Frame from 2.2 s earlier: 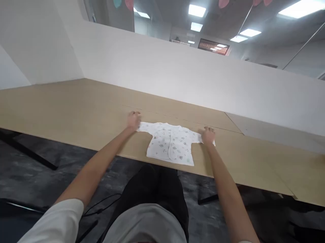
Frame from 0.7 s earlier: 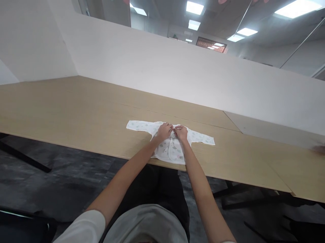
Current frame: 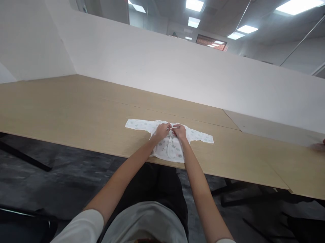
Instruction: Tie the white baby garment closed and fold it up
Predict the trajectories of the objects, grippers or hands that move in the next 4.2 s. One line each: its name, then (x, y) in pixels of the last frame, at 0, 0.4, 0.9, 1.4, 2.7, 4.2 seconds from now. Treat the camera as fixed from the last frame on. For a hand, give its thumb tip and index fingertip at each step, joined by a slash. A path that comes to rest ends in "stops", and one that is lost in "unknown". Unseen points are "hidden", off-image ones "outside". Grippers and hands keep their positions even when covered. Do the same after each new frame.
left hand: (169, 129)/(171, 128) (169, 128)/(172, 127) (170, 131)/(171, 128) (170, 134)/(172, 128) (170, 143)/(176, 134) (171, 143)/(176, 134)
right hand: (174, 130)/(174, 127) (174, 129)/(172, 127) (174, 130)/(172, 130) (174, 137)/(171, 134) (172, 146)/(172, 144) (170, 143)/(175, 141)

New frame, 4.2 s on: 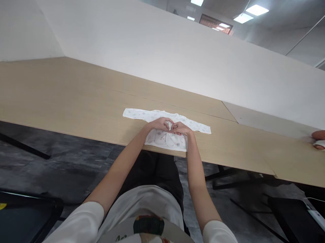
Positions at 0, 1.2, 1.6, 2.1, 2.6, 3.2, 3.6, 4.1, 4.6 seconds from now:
left hand: (169, 132)/(174, 124) (167, 121)/(169, 119) (167, 118)/(167, 118) (169, 118)/(169, 118) (169, 116)/(171, 116) (169, 117)/(171, 116) (171, 117)/(171, 117) (170, 116)/(171, 116) (168, 117)/(171, 114)
right hand: (168, 133)/(172, 131) (173, 124)/(173, 124) (168, 119)/(171, 120) (174, 116)/(176, 119) (173, 117)/(176, 119) (172, 120)/(172, 119) (172, 120)/(171, 119) (171, 120)/(173, 122) (172, 119)/(174, 121)

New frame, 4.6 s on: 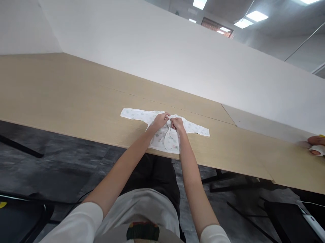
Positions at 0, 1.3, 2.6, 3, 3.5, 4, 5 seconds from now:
left hand: (167, 118)/(170, 116) (166, 127)/(169, 127) (164, 130)/(166, 132) (166, 136)/(168, 135) stops
right hand: (171, 121)/(173, 123) (169, 128)/(170, 130) (167, 130)/(171, 134) (167, 137)/(170, 139) (168, 136)/(172, 138) (168, 137)/(169, 138) (166, 138)/(169, 138)

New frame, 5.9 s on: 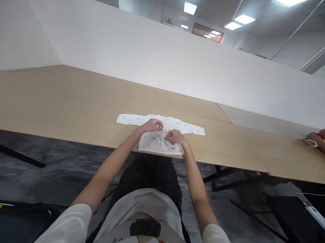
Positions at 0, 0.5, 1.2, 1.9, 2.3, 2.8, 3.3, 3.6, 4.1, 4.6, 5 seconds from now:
white patterned baby shirt: (161, 135) (162, 134) (170, 97) (164, 132) (164, 131) (163, 130) (163, 131) (163, 131) (165, 130) (165, 131) (166, 133)
left hand: (162, 130)/(163, 129) (154, 125)/(154, 123) (135, 79)/(131, 80) (125, 126)/(121, 130) (124, 124)/(120, 121) (125, 126)/(122, 126) unknown
right hand: (165, 140)/(167, 140) (180, 130)/(178, 132) (210, 99)/(213, 101) (211, 141)/(209, 140) (211, 136)/(210, 138) (167, 128)/(166, 122) (131, 164)/(131, 162) (126, 189)/(128, 189) (129, 189)/(131, 190) (186, 147)/(182, 142) (186, 147)/(182, 146)

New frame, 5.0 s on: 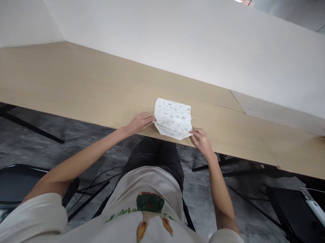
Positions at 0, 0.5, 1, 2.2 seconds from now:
white patterned baby shirt: (173, 119) (173, 110) (171, 111) (171, 112)
left hand: (154, 122)/(156, 123) (156, 99)/(158, 95) (154, 102)/(155, 98) (154, 100)/(155, 102)
right hand: (192, 135)/(188, 133) (194, 110)/(193, 107) (189, 110)/(189, 108) (189, 108)/(187, 110)

